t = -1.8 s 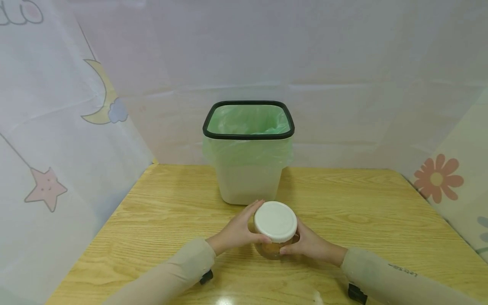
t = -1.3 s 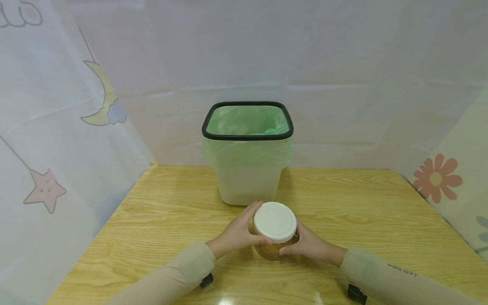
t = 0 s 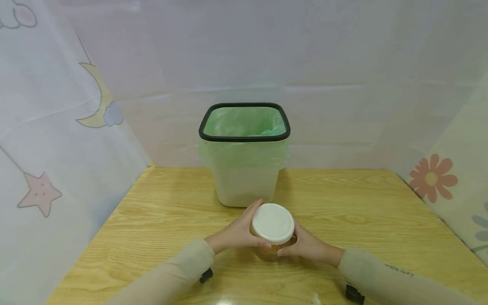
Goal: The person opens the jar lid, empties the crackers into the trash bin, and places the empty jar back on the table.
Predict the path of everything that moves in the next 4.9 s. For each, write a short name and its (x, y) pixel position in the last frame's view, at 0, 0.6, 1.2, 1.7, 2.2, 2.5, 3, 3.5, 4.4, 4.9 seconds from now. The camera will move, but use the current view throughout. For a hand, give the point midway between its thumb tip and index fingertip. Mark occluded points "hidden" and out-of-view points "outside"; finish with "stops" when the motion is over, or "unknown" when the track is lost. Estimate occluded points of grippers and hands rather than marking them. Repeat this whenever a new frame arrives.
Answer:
white round jar lid: (273, 223) (273, 223) (273, 224) (272, 223) (269, 220) (267, 217) (262, 217) (257, 217) (248, 216) (243, 216)

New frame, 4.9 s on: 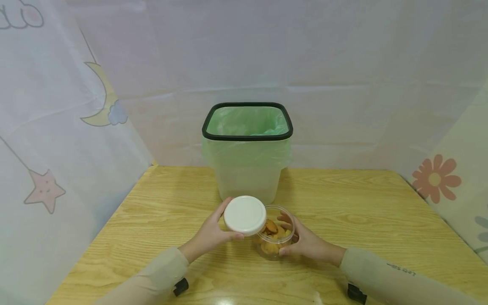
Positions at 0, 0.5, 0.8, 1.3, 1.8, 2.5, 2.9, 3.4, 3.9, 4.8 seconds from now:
white round jar lid: (245, 215) (240, 215) (237, 216) (232, 216) (229, 217) (225, 220) (222, 222) (221, 225) (220, 229) (217, 230)
left hand: (242, 216) (238, 217) (235, 217) (230, 218) (227, 219) unknown

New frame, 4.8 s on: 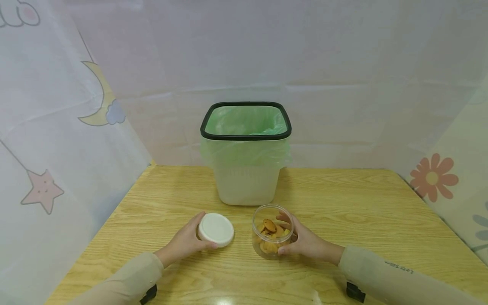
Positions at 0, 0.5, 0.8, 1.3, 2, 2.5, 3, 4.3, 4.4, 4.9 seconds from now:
left hand: (215, 228) (212, 232) (211, 235) (209, 237) (208, 236) (206, 228) (204, 223) (204, 212) (204, 210) (200, 188)

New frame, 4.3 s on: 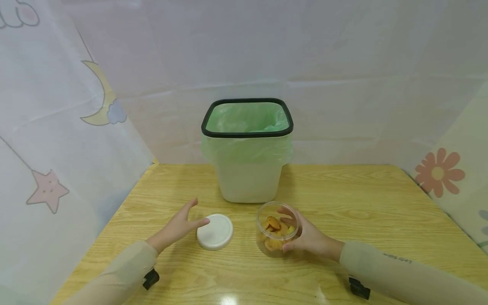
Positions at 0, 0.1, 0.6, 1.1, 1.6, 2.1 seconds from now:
clear plastic jar of crackers: (276, 229) (277, 228) (279, 224) (283, 221) (287, 217) (290, 213)
left hand: (206, 210) (206, 208) (202, 186) (198, 163) (195, 146) (199, 127)
right hand: (286, 226) (287, 225) (289, 221) (294, 217) (298, 214) (302, 209)

